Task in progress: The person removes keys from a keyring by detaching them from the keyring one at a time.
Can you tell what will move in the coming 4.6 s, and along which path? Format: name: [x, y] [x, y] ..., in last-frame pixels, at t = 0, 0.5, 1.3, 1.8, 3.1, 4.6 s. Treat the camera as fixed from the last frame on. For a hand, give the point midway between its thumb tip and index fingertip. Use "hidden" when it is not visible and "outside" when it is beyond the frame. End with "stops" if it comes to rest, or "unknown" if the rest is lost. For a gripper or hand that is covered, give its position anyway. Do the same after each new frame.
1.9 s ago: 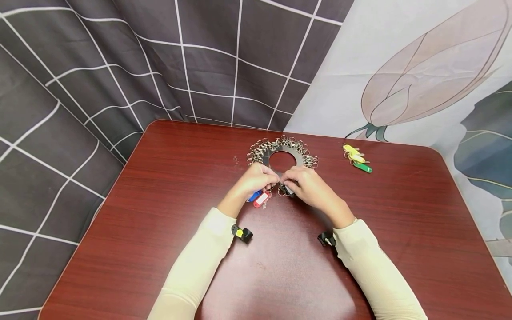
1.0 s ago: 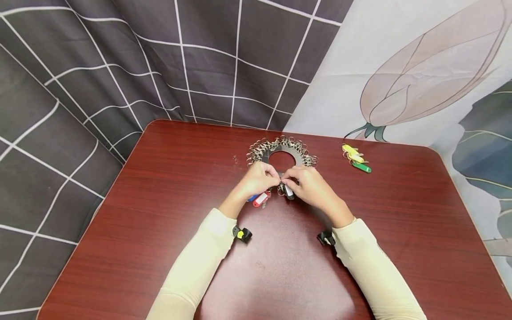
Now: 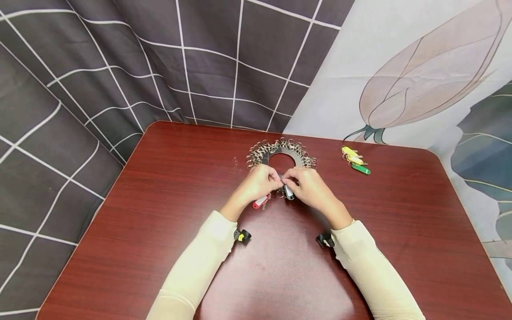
key with black tag: [289, 191] [290, 190] [289, 192] [286, 194] [315, 172] hidden
left hand: [284, 185] [284, 186] [284, 185] [283, 187] [281, 199] [253, 190]
right hand: [286, 181] [288, 180] [286, 181] [286, 182] [316, 158] [365, 169]

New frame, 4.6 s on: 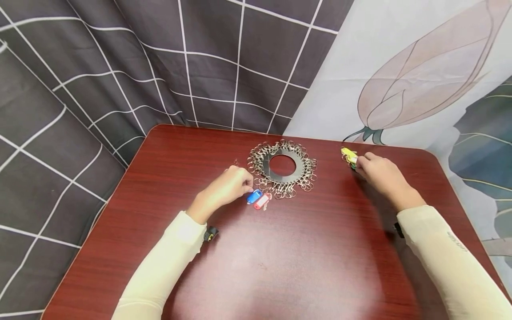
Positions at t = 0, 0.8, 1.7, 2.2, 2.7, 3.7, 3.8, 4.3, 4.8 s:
key with red tag: [262, 203] [262, 203] [262, 203] [262, 203] [261, 207] [273, 201] [273, 201] [276, 200] [287, 196]
left hand: [254, 190] [250, 189] [266, 192] [270, 195] [270, 195] [276, 187] stops
right hand: [364, 170] [358, 169] [341, 165] [312, 169] [292, 185] [282, 192] [282, 192] [279, 191] [282, 185]

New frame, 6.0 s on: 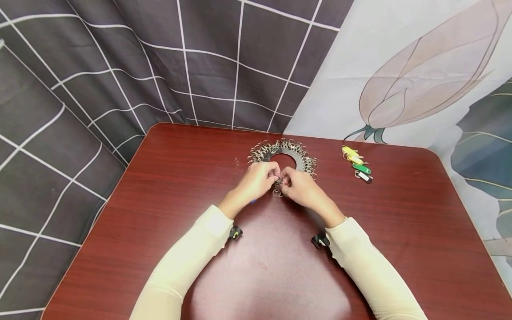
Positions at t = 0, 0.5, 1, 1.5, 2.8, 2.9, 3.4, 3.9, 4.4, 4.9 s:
right hand: [286, 183] [287, 178] [288, 175] [290, 177] [287, 180] [287, 180] [287, 173] [287, 173] [286, 175] [286, 177]

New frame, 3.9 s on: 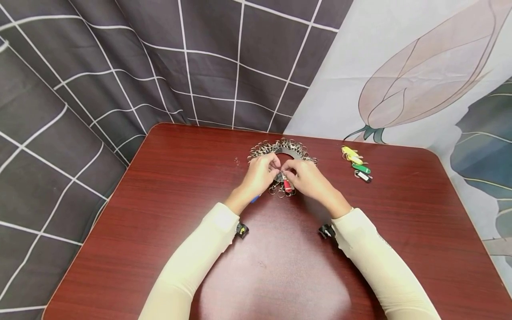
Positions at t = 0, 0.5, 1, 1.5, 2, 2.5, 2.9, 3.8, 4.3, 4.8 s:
left hand: [282, 169] [281, 173] [283, 176] [281, 177] [281, 177] [279, 181] stops

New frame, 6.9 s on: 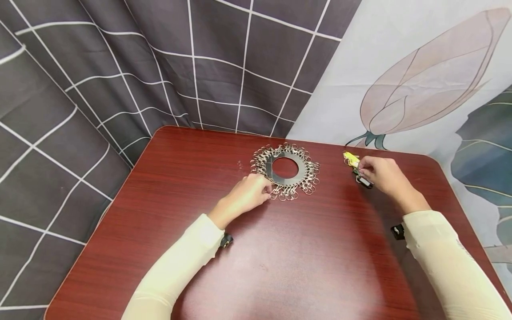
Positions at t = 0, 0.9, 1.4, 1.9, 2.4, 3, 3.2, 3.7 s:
key with red tag: [362, 174] [358, 186] [361, 187] stops
left hand: [273, 196] [257, 193] [258, 191] [261, 188] [266, 193] [265, 196] [264, 198] [265, 192]
right hand: [364, 171] [361, 184] [348, 177] [306, 178] [276, 185] [273, 194] stops

